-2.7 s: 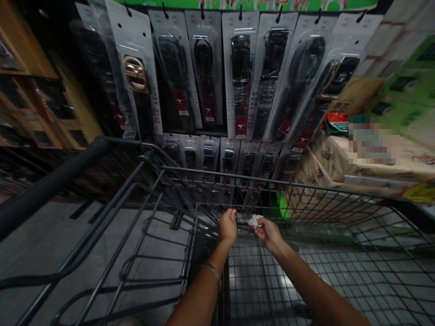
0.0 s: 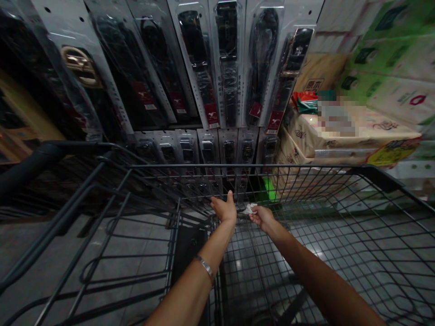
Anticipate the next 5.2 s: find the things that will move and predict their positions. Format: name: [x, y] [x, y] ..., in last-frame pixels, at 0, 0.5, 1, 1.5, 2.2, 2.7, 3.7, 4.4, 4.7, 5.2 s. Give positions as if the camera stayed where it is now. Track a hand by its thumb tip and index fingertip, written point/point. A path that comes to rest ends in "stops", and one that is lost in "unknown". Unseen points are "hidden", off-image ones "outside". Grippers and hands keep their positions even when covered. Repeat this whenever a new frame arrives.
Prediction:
crumpled white tissue: [251, 209] [246, 208] [245, 203] [253, 207] [249, 197] [252, 198] [258, 198] [257, 205] [250, 202] [246, 190]
left hand: [228, 193]/[218, 196] [224, 204]/[212, 194] [229, 195]/[227, 187] [228, 188]/[232, 191] [227, 190]/[232, 193] [227, 188]/[230, 190] [231, 194]/[231, 198] [241, 174]/[247, 163] [237, 174]/[244, 164] [226, 178]/[241, 165]
right hand: [251, 210]/[252, 207] [244, 208]/[249, 207] [246, 204]/[249, 200] [250, 207]/[255, 205] [249, 199]/[253, 197] unknown

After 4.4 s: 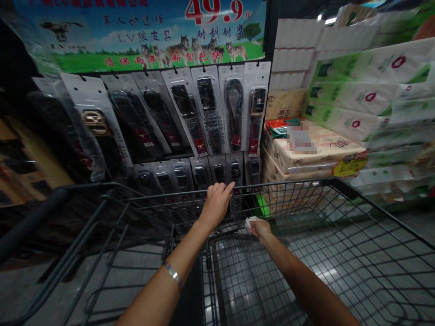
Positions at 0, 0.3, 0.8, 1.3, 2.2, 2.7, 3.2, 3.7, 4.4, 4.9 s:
crumpled white tissue: [250, 223] [244, 221] [237, 209] [250, 223] [243, 209] [252, 226] [242, 217] [245, 212] [252, 220] [249, 210]
left hand: [230, 195]/[234, 184] [226, 196]/[232, 186] [217, 200]/[229, 187] [219, 204]/[229, 188] [222, 197]/[227, 189] stops
right hand: [249, 224]/[252, 220] [241, 221]/[245, 218] [238, 213]/[241, 210] [248, 225]/[252, 221] [243, 213]/[247, 209] [249, 228]/[253, 223] [242, 216]/[246, 213] [247, 215]/[250, 210] [250, 221]/[254, 217] [248, 214]/[253, 209]

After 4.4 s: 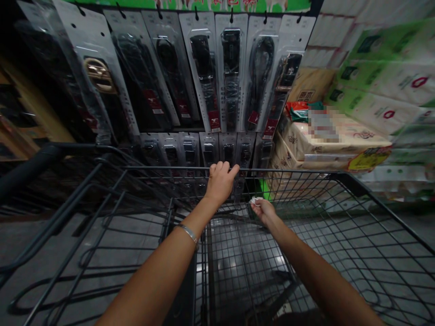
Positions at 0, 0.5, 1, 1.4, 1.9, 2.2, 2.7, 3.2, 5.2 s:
crumpled white tissue: [256, 201] [255, 191] [258, 189] [266, 204] [262, 204] [263, 196] [266, 185] [278, 208] [269, 197]
right hand: [253, 202]/[258, 198] [254, 195]/[260, 190] [259, 193]/[262, 187] [268, 208]/[267, 200] [261, 204]/[266, 199] [261, 198]/[267, 194] [268, 189]/[271, 182] [277, 210]/[280, 204] [268, 198]/[273, 193]

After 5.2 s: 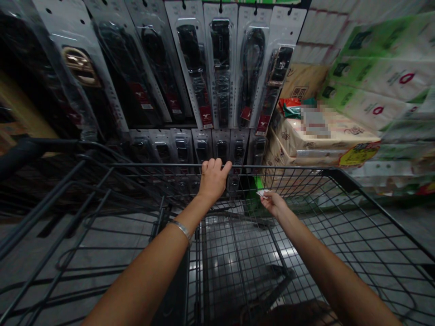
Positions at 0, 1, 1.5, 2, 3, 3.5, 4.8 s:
crumpled white tissue: [262, 194] [256, 190] [245, 189] [244, 199] [240, 201] [238, 192] [265, 189]
right hand: [262, 195]/[266, 190] [260, 197]/[254, 193] [250, 196]/[245, 192] [251, 204]/[248, 203] [246, 203]/[244, 203] [239, 200]/[236, 199] [267, 195]/[265, 194]

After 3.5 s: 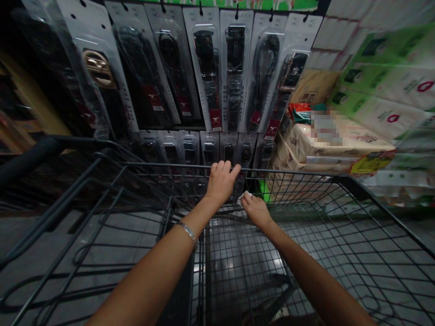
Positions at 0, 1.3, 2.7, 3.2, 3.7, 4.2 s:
crumpled white tissue: [244, 196] [272, 194] [288, 189] [280, 193] [282, 204] [278, 198]
right hand: [245, 204]/[242, 203] [274, 200]/[271, 199] [289, 195]/[286, 192] [281, 197]/[278, 192] [283, 208]/[282, 206] [274, 198]/[280, 196]

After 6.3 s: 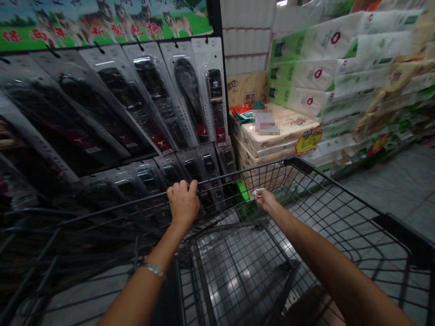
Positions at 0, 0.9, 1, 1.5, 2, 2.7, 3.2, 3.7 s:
crumpled white tissue: [258, 193] [256, 187] [256, 188] [259, 199] [261, 192] [263, 180] [261, 182] [258, 188]
right hand: [254, 187]/[254, 187] [254, 188]/[260, 188] [255, 187]/[261, 188] [261, 201]/[265, 198] unknown

